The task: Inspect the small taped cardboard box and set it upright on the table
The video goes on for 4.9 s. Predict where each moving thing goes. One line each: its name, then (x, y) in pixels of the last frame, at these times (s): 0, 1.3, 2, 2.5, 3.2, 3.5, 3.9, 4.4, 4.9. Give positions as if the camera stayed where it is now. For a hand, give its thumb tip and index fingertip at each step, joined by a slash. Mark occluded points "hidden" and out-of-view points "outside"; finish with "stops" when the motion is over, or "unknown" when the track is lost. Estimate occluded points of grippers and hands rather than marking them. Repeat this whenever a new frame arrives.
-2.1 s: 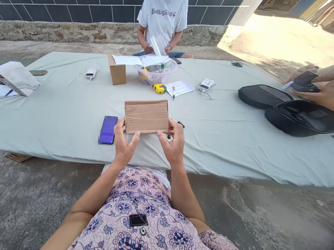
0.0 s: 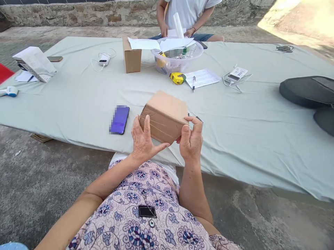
small taped cardboard box with scribbles: (164, 118) (156, 108) (161, 113) (166, 117) (162, 113) (162, 114) (159, 121) (156, 121) (155, 121)
left hand: (172, 145)/(147, 115) (154, 130)/(137, 110) (150, 128)/(132, 111) (147, 134)/(135, 108) (128, 109)/(139, 111) (126, 110)/(142, 108) (138, 114)/(135, 113) (131, 111)/(135, 110) (128, 111)/(135, 108)
right hand: (184, 123)/(183, 120) (159, 128)/(164, 110) (157, 130)/(155, 119) (168, 122)/(212, 104) (167, 125)/(196, 109) (170, 124)/(192, 110) (186, 122)/(188, 113) (188, 120)/(186, 114) (185, 122)/(186, 113)

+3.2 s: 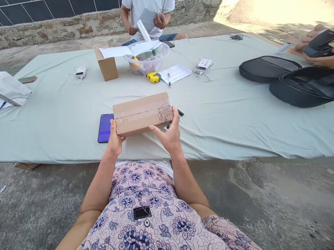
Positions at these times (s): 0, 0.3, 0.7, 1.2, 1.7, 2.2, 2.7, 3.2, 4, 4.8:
small taped cardboard box with scribbles: (143, 115) (143, 116) (142, 123) (139, 124) (137, 123) (132, 120) (143, 113) (146, 116) (141, 117) (137, 121)
left hand: (109, 118)/(123, 117) (107, 119)/(124, 114) (119, 121)/(119, 120) (112, 120)/(118, 117) (109, 120)/(118, 115) (99, 118)/(111, 112) (115, 124)/(118, 121) (127, 130)/(117, 110) (123, 123)/(126, 118) (118, 122)/(121, 121)
right hand: (150, 125)/(172, 105) (152, 123)/(169, 107) (165, 119)/(166, 110) (166, 117)/(164, 111) (164, 119)/(164, 110) (159, 122)/(158, 113) (173, 116)/(172, 108) (166, 119)/(167, 109) (165, 122)/(159, 116) (158, 128)/(159, 114)

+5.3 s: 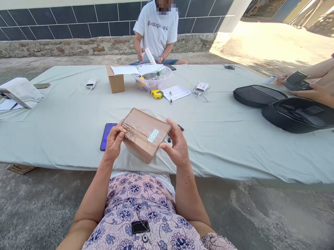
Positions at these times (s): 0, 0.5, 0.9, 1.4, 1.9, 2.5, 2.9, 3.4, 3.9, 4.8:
small taped cardboard box with scribbles: (145, 134) (150, 132) (151, 129) (147, 128) (145, 129) (154, 134) (153, 142) (145, 147) (135, 142) (134, 130)
left hand: (122, 133)/(124, 132) (152, 155)/(132, 124) (142, 144)/(147, 135) (130, 137)/(134, 128) (155, 154)/(133, 127) (150, 155)/(140, 132) (142, 156)/(132, 129) (127, 140)/(122, 122) (113, 134)/(111, 124) unknown
right hand: (159, 144)/(166, 118) (169, 135)/(170, 124) (172, 132)/(172, 130) (164, 135)/(164, 133) (150, 145)/(152, 134) (170, 135)/(177, 122) (182, 134)/(177, 134) (166, 137)/(162, 133) (155, 141)/(154, 135) (164, 136)/(166, 124)

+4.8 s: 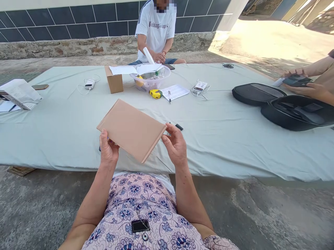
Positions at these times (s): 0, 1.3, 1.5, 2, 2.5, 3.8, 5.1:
small taped cardboard box with scribbles: (132, 131) (140, 126) (142, 129) (141, 127) (140, 126) (140, 134) (142, 133)
right hand: (162, 136)/(164, 124) (168, 133)/(163, 124) (168, 132)/(163, 124) (145, 139)/(164, 122) (152, 136)/(162, 124) (165, 137)/(166, 126) (167, 133)/(166, 124)

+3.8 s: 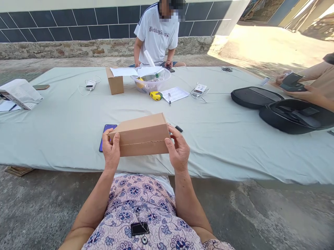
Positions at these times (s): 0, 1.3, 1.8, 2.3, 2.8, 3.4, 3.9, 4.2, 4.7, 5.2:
small taped cardboard box with scribbles: (141, 135) (143, 135) (143, 135) (145, 135) (149, 137) (150, 138) (152, 141) (153, 146) (153, 150) (142, 145)
left hand: (118, 132)/(113, 130) (131, 138)/(113, 124) (128, 135)/(115, 125) (146, 157)/(132, 127) (143, 158)/(131, 129) (131, 154)/(125, 126) (128, 155)/(127, 128) (127, 156)/(129, 129) (125, 157)/(132, 133) (115, 144)/(127, 135)
right hand: (165, 138)/(166, 128) (167, 135)/(167, 126) (163, 148)/(165, 127) (155, 155)/(159, 129) (161, 155)/(162, 131) (182, 148)/(172, 131) (186, 157)/(174, 127) (187, 152)/(174, 133) (188, 136)/(178, 132) (170, 138)/(164, 131)

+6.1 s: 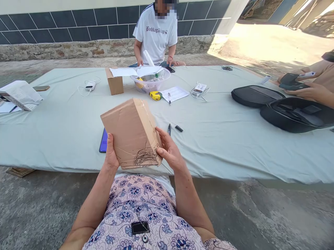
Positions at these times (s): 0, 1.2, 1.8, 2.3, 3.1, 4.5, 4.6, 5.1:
small taped cardboard box with scribbles: (132, 135) (140, 146) (144, 148) (142, 152) (142, 134) (145, 141) stops
left hand: (109, 132)/(122, 128) (140, 137)/(115, 118) (134, 136)/(128, 130) (150, 174)/(147, 137) (151, 148)/(130, 127) (152, 154)/(142, 138) (153, 156)/(144, 139) (154, 156)/(146, 141)
right hand: (156, 148)/(154, 128) (158, 147)/(160, 130) (161, 144)/(163, 129) (155, 171)/(157, 139) (158, 128)/(161, 118) (154, 126)/(156, 120) (154, 125)/(157, 122) (150, 127)/(159, 123)

